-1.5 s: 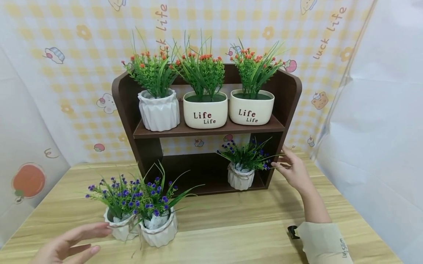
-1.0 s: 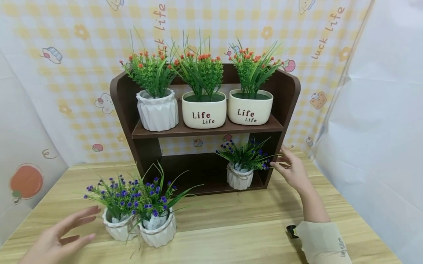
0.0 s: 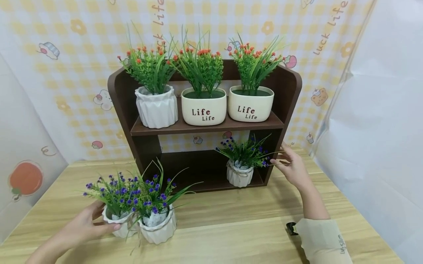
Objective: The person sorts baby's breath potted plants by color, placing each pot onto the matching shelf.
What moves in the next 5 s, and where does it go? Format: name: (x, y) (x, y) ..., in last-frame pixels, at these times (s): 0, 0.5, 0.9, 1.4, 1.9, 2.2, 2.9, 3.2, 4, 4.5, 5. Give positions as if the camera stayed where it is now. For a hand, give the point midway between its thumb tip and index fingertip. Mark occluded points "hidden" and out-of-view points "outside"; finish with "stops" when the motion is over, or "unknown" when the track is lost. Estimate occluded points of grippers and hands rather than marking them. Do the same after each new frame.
white pot of purple flowers: (118, 210) (119, 210) (118, 210) (119, 211) (119, 210) (115, 210) (100, 206) (97, 203) (123, 197) (166, 191) (201, 191)
left hand: (111, 211) (112, 212) (111, 212) (112, 212) (111, 213) (106, 210) (93, 209) (91, 208) (117, 204) (160, 201) (194, 203)

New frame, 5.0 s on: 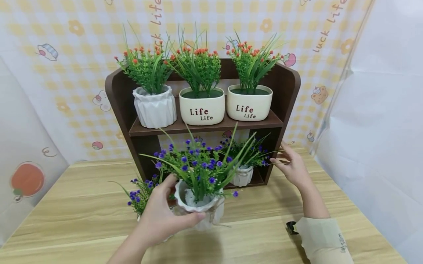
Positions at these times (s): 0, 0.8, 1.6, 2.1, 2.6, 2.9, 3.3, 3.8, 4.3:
white pot of purple flowers: (200, 191) (219, 189) (214, 179) (211, 172) (210, 170) (211, 169) (210, 167) stops
left hand: (193, 203) (218, 192) (213, 180) (209, 174) (206, 172) (206, 171) (205, 169) (205, 167) (204, 165)

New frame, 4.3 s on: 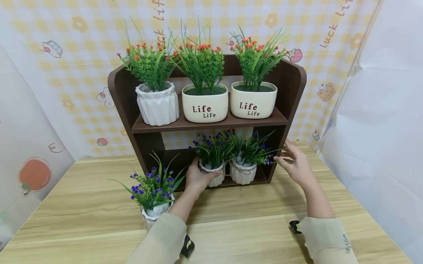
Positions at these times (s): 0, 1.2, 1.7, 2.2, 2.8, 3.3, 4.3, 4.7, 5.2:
left hand: (207, 162) (210, 173) (212, 198) (190, 208) (144, 211) (121, 207) (139, 213) (147, 212) (151, 212)

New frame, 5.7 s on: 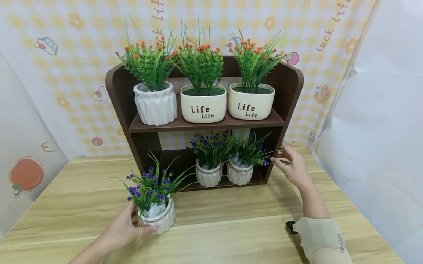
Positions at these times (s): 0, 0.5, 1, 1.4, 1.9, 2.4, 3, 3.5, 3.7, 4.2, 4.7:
white pot of purple flowers: (155, 204) (158, 206) (160, 206) (164, 202) (168, 194) (171, 186) (172, 176) (174, 169) (176, 168) stops
left hand: (149, 215) (149, 219) (152, 217) (156, 214) (162, 207) (165, 195) (168, 184) (170, 177) (171, 175) (173, 172) (171, 171)

